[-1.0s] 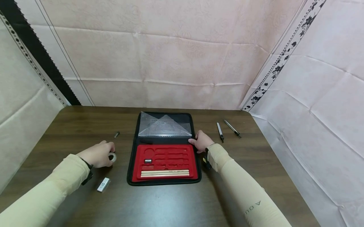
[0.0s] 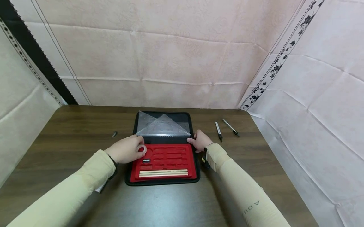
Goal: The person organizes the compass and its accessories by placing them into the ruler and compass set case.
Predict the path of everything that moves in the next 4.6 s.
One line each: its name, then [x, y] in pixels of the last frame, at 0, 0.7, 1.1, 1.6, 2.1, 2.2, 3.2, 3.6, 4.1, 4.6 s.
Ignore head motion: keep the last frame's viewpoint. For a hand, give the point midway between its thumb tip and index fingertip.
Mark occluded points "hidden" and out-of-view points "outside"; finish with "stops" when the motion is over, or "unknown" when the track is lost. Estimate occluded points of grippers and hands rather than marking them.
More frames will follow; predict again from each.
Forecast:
left hand: [142, 150] [149, 152] [149, 153] [149, 154] [151, 147] [151, 148] [150, 150] [151, 152] stops

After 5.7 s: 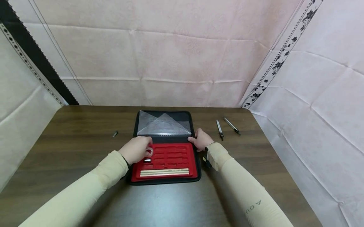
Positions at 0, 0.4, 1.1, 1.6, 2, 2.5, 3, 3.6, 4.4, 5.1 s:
left hand: [150, 151] [149, 149] [151, 150] [146, 146] [118, 131] [116, 133] [116, 135] [160, 152] [172, 166] [171, 163]

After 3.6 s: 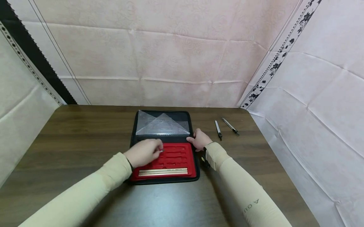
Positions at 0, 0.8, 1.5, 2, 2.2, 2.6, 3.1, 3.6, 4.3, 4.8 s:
white eraser: [102, 183] [102, 183] [102, 183] [102, 183] [102, 183] [102, 183] [102, 183] [102, 183] [100, 187] [121, 173]
left hand: [159, 152] [171, 165] [170, 163] [170, 162] [170, 162] [169, 162] [157, 157] [124, 166] [107, 179] [109, 172]

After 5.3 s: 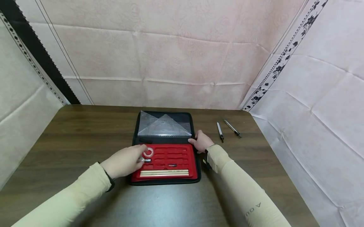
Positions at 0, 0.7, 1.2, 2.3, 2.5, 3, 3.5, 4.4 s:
white eraser: [142, 160] [150, 165] [149, 165] stops
left hand: [144, 159] [153, 165] [150, 167] [145, 163] [144, 163] [144, 163] [132, 148] [132, 142]
right hand: [191, 140] [191, 140] [191, 140] [191, 140] [191, 140] [191, 140] [192, 139] [220, 134]

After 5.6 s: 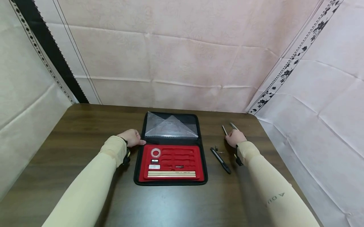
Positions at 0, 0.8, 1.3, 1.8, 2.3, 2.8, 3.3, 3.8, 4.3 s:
silver compass with black top: [226, 133] [192, 142] [175, 161] [175, 160] [175, 161] [176, 161] stops
right hand: [228, 139] [197, 145] [179, 162] [179, 160] [179, 160] [180, 159] [181, 157] [177, 159] [187, 158]

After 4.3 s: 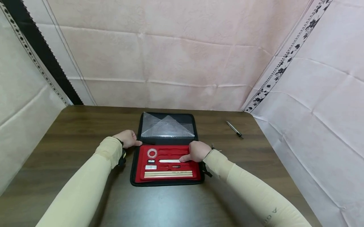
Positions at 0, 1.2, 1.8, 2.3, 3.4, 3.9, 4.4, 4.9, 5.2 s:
silver compass with black top: [235, 129] [232, 128] [233, 128] [202, 130] [168, 156] stops
right hand: [184, 158] [234, 131] [237, 133] [207, 135] [173, 158] [168, 159] [170, 159] stops

